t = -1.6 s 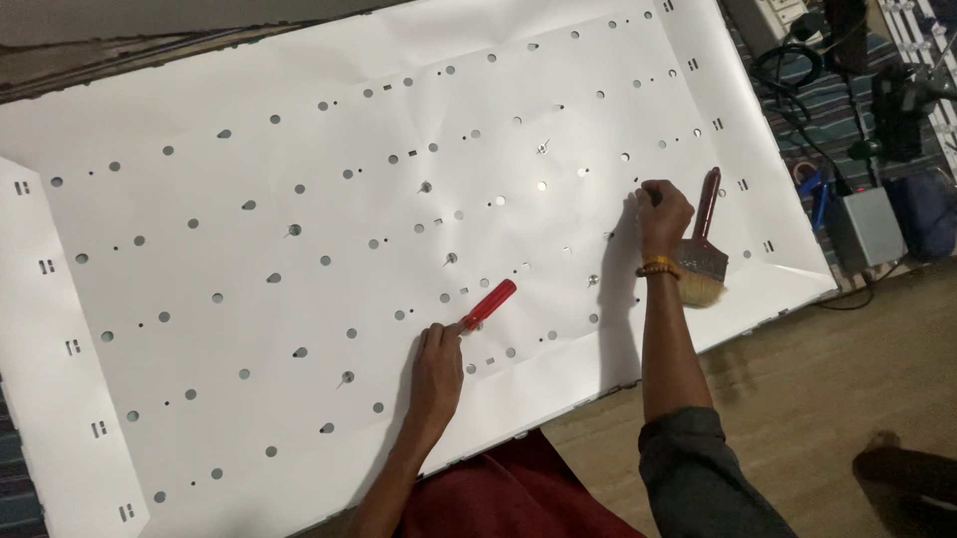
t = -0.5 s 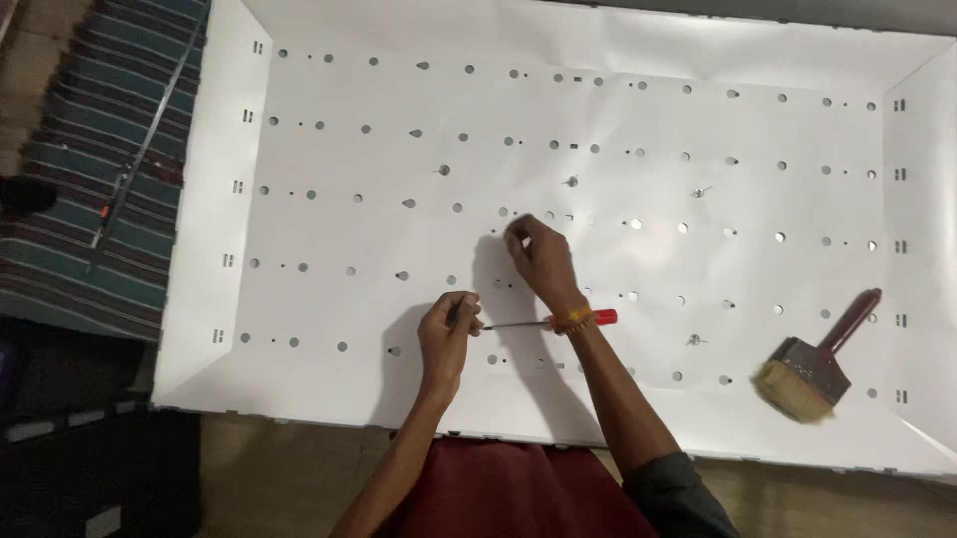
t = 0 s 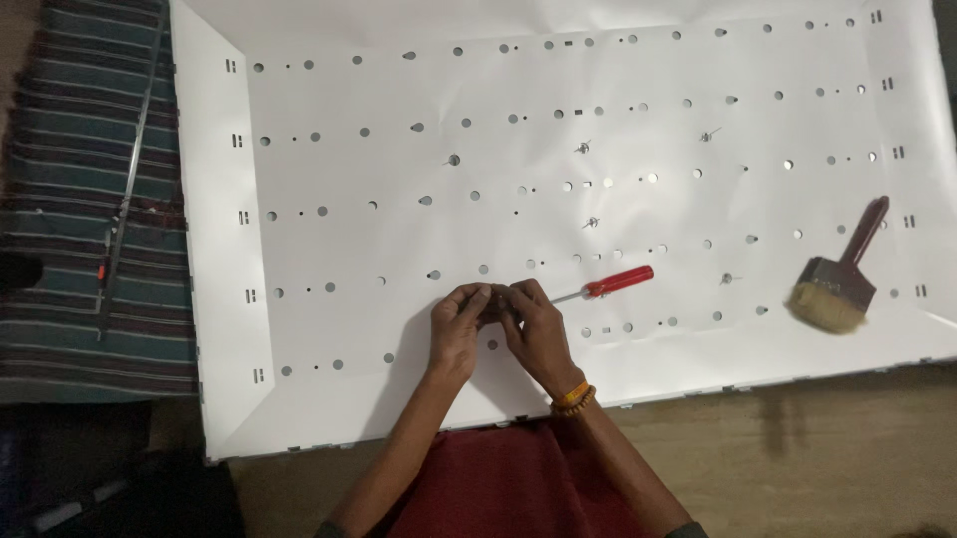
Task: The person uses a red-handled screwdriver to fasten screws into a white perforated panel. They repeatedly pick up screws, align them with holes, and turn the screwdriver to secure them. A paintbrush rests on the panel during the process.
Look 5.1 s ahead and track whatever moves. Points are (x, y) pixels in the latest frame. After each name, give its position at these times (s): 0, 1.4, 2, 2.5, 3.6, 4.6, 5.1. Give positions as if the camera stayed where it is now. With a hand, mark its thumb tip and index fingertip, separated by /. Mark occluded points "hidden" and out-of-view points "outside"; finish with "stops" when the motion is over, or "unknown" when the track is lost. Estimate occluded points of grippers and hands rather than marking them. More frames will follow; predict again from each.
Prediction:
red-handled screwdriver: (598, 288) (497, 294) (501, 283) (507, 272) (514, 263) (468, 187) (439, 187)
small metal screw: hidden (400, 293) (410, 295) (415, 281) (426, 276) hidden hidden
left hand: (486, 289)/(490, 288) (394, 297)/(396, 292) (399, 300)/(403, 298) (403, 284)/(407, 286) (415, 277)/(422, 279) (429, 229)/(415, 204) (426, 231)/(413, 209)
right hand: (506, 307)/(499, 289) (438, 300)/(472, 270) (448, 291)/(464, 267) (456, 276)/(477, 259) (452, 270)/(451, 260) (434, 202)/(431, 199) (411, 204)/(417, 198)

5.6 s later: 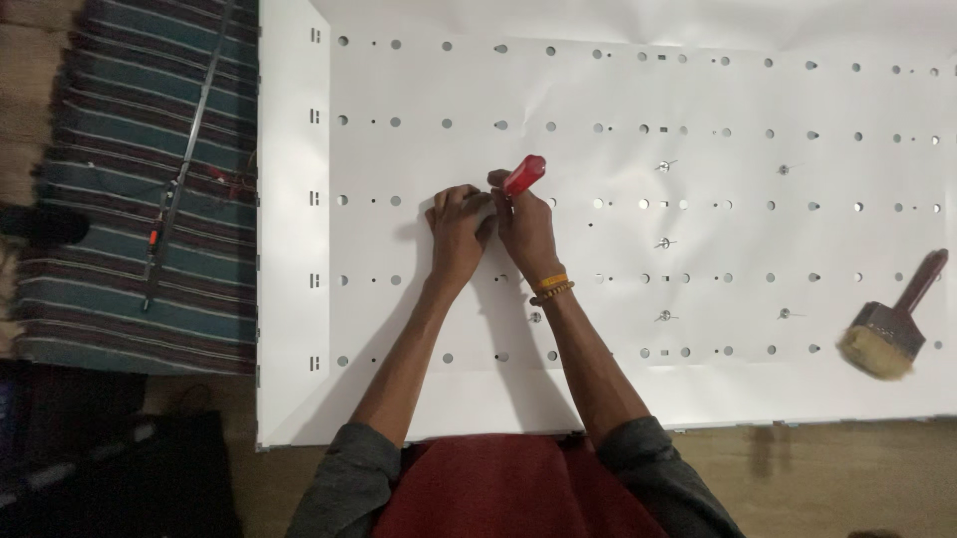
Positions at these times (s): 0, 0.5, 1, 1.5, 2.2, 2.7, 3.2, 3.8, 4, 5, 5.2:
red-handled screwdriver: (519, 181) (488, 162) (629, 208) (725, 274) (594, 232) (589, 235) (593, 235) (591, 231) (592, 227) outside outside
small metal screw: hidden hidden hidden hidden (501, 225) (499, 229) (503, 230) (503, 228) (501, 228) (511, 19) (508, 17)
left hand: (491, 219)/(492, 199) (445, 225)/(449, 219) (517, 220)/(517, 213) (589, 219)/(587, 213) (484, 221)/(497, 221) (484, 227)/(496, 228) (486, 226)/(498, 227) (485, 224)/(496, 225) (486, 225)/(498, 226) (518, 82)/(512, 43) (525, 77)/(515, 45)
right hand: (495, 190)/(494, 177) (483, 186)/(491, 174) (572, 202)/(578, 197) (655, 248)/(662, 247) (521, 227)/(522, 224) (520, 228)/(520, 225) (525, 228)/(523, 224) (523, 226)/(524, 221) (524, 227)/(525, 222) (531, 1)/outside outside

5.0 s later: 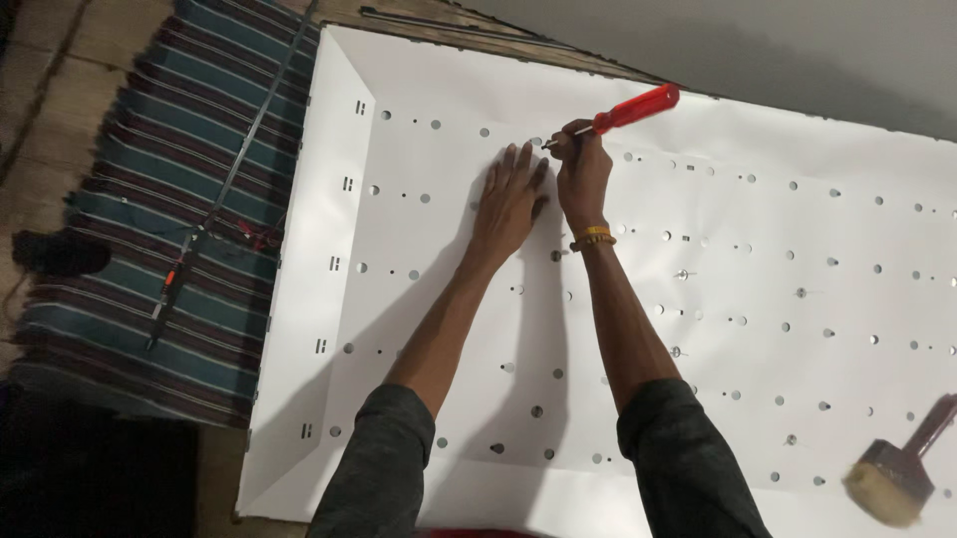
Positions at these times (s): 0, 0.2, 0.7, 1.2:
red-handled screwdriver: (613, 118) (601, 98) (578, 91) (572, 93)
right hand: (565, 135)/(566, 130) (562, 125)/(561, 120) (545, 119)/(556, 112) (535, 119)/(545, 97)

